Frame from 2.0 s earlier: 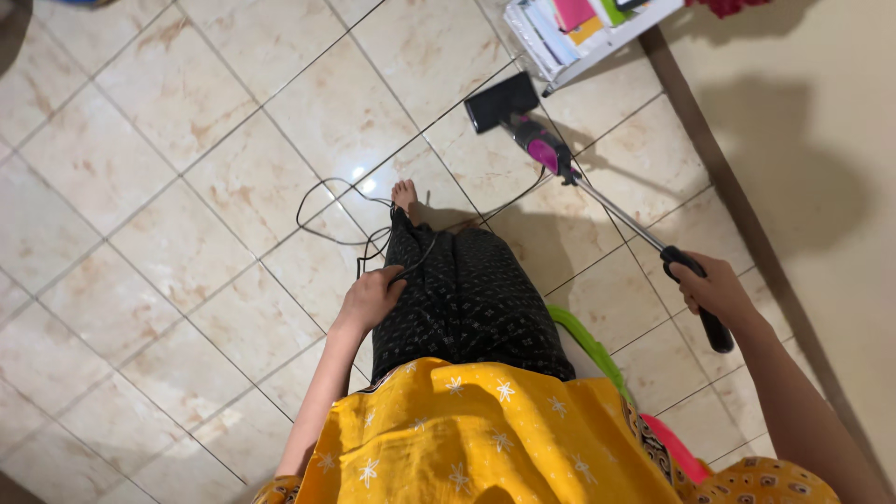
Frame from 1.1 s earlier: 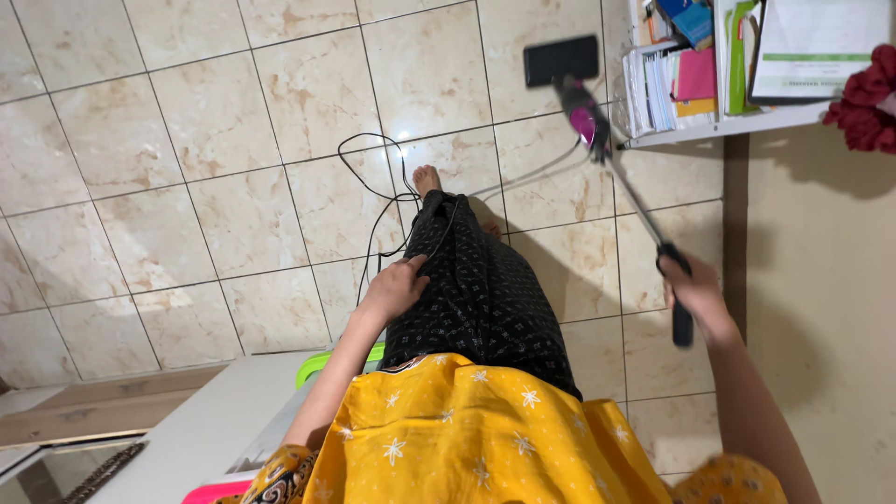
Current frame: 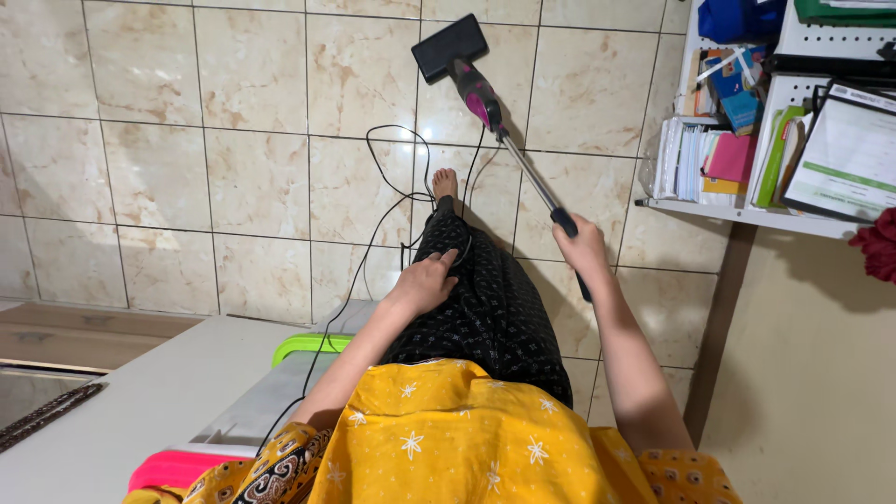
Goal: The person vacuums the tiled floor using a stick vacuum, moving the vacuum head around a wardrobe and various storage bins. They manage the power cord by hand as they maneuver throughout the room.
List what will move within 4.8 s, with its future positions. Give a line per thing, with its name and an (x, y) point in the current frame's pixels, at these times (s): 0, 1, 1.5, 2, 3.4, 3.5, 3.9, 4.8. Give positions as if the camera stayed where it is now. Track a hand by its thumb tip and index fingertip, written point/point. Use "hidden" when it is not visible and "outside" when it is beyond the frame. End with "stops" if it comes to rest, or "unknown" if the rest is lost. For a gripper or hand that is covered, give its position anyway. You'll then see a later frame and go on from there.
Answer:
black and magenta stick vacuum: (484, 109) (579, 143) (615, 11) outside outside outside outside outside
black power cord: (406, 196) (412, 90) (428, 62) (430, 78) outside outside outside outside
left hand: (452, 280)/(451, 248) (451, 152)/(457, 128) (443, 124)/(444, 102) (495, 90)/(488, 67) outside outside outside outside
right hand: (556, 226)/(560, 224) (610, 299)/(616, 306) (657, 154)/(655, 167) outside/(746, 20) outside outside outside outside

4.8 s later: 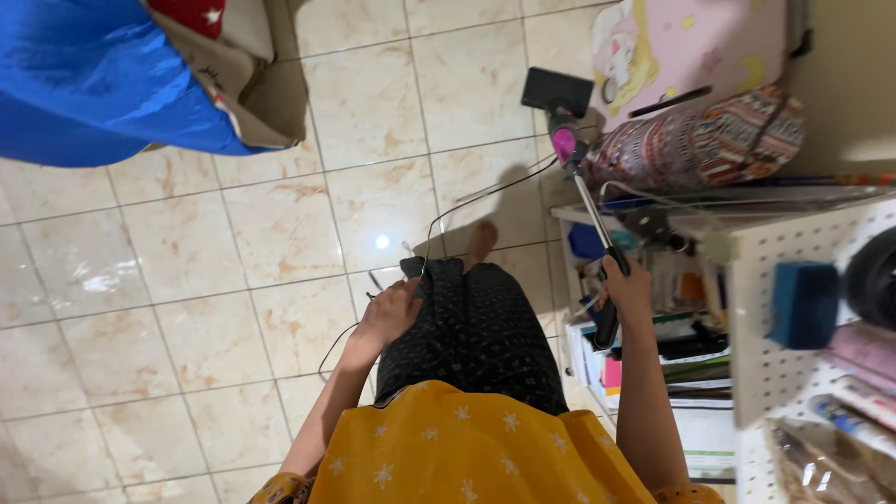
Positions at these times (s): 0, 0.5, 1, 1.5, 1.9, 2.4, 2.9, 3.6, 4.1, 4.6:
black and magenta stick vacuum: (567, 146) (573, 90) (558, 24) outside outside outside outside outside outside outside
black power cord: (375, 291) (401, 267) (372, 207) (362, 207) (424, 176) (445, 163) (448, 165) (450, 169) (440, 170) (429, 195)
left hand: (418, 301)/(415, 278) (449, 275)/(449, 252) (378, 228)/(375, 207) (390, 220)/(387, 202) (425, 198)/(420, 178) (447, 186)/(440, 168) (454, 169)/(446, 153) (461, 172)/(450, 155) (466, 173)/(454, 159) (471, 176)/(459, 160)
right hand: (605, 259)/(605, 265) (611, 204)/(608, 211) (577, 134)/(578, 145) (564, 92)/(586, 91) (558, 52)/(576, 54) (567, 29)/(572, 31) (710, 18)/(713, 13) outside outside outside

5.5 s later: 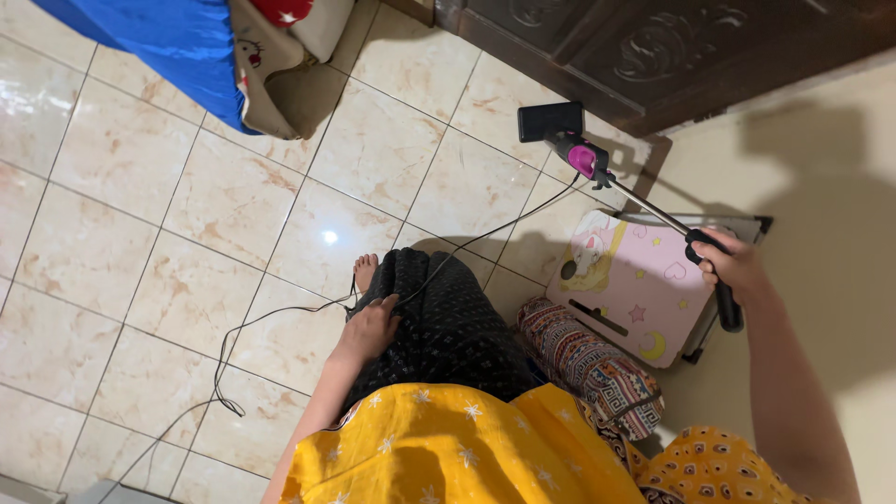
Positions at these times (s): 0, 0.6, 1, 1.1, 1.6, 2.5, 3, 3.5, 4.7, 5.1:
black and magenta stick vacuum: (587, 161) (569, 147) (549, 130) (547, 128) (539, 118) (451, 60) (421, 45) (392, 34) (511, 181) (483, 167)
black power cord: (336, 301) (328, 297) (327, 295) (328, 294) (315, 275) (305, 268) (297, 271) (297, 278) (286, 265) (289, 284)
left hand: (398, 318)/(395, 295) (398, 315)/(395, 292) (398, 313)/(394, 291) (394, 309)/(390, 288) (360, 262)/(364, 243) (352, 270)/(350, 250) (349, 283)/(346, 264) (353, 294)/(350, 275) (364, 270)/(363, 249) (365, 281)/(369, 262)
right hand: (696, 247)/(694, 232) (698, 220)/(691, 203) (686, 189)/(682, 168) (686, 184)/(681, 164) (684, 171)/(677, 153) (582, 99)/(577, 79) (546, 54)/(546, 34) (505, 47)/(508, 22) (684, 235)/(680, 216) (651, 206)/(652, 188)

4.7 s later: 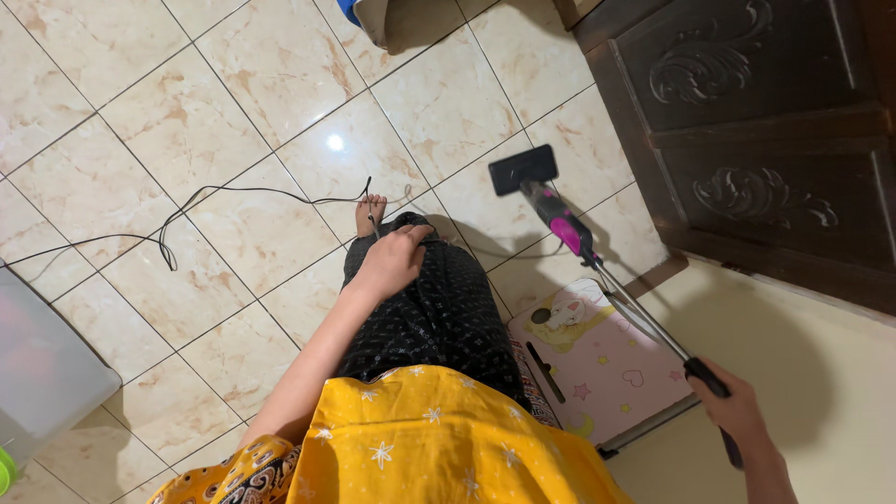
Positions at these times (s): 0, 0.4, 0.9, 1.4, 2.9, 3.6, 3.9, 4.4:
black and magenta stick vacuum: (570, 234) (559, 208) (519, 149) (478, 126) (305, 155) (291, 197) (189, 154) (72, 100)
black power cord: (350, 200) (342, 219) (309, 226) (267, 262) (136, 275) (91, 291) (82, 286) (30, 278)
left hand: (420, 249)/(429, 229) (413, 260)/(427, 244) (378, 274)/(385, 253) (340, 296)/(342, 271) (210, 310)/(212, 289) (148, 318)/(149, 293) (131, 310)/(131, 291) outside
right hand: (688, 377)/(692, 358) (682, 341)/(690, 325) (619, 265)/(626, 247) (566, 239)/(567, 227) (425, 253)/(429, 232) (429, 264)/(435, 238) (325, 184)/(331, 160) (212, 86)/(213, 74)

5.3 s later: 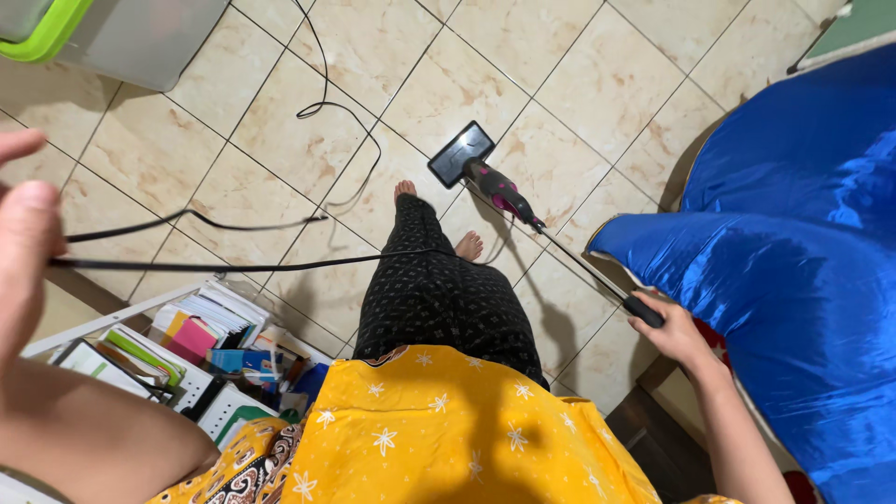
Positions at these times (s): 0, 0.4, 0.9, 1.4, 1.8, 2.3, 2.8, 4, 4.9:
black and magenta stick vacuum: (511, 203) (465, 154) (385, 72) (412, 74) (457, 109) (440, 17) outside outside outside
black power cord: (252, 227) (282, 192) (242, 68) outside outside outside outside outside outside
left hand: (38, 192)/(28, 158) (210, 188)/(206, 149) (266, 130)/(274, 97) (265, 55)/(277, 27) (295, 50)/(311, 19) outside outside outside outside
right hand: (630, 321)/(633, 295) (587, 252)/(589, 229) (479, 177)/(486, 157) (511, 189)/(523, 174) (528, 249)/(546, 238) (511, 148)/(527, 139) (505, 5)/(519, 7) outside outside

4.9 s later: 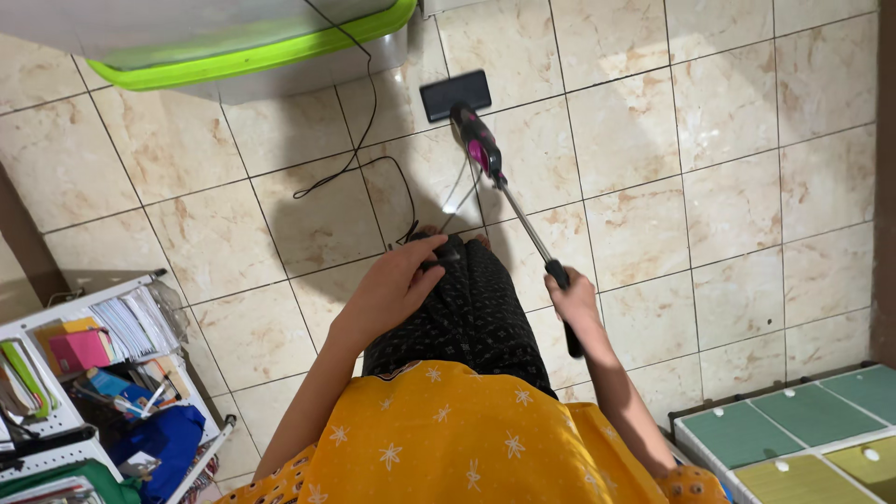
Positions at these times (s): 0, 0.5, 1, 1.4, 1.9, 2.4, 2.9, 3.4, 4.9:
black and magenta stick vacuum: (484, 154) (454, 88) (466, 132) (468, 186) (437, 140) (476, 217) (448, 189) (456, 170) (599, 124)
black power cord: (413, 217) (398, 216) (395, 229) (399, 223) (406, 224) (409, 226) (409, 227) (422, 232) (564, 164)
left hand: (439, 274)/(445, 239) (445, 271)/(446, 238) (435, 278)/(438, 248) (446, 275)/(447, 243) (441, 289)/(445, 256) (448, 284)/(454, 252) (449, 286)/(454, 253) (454, 295)/(459, 264) (571, 259)/(583, 230)
right hand: (548, 277)/(553, 273) (493, 188)/(498, 200) (533, 243)/(539, 249) (555, 305)/(562, 300) (509, 247)/(515, 249) (575, 341)/(580, 328) (526, 315)/(530, 305) (538, 284)/(544, 274) (608, 247)/(619, 237)

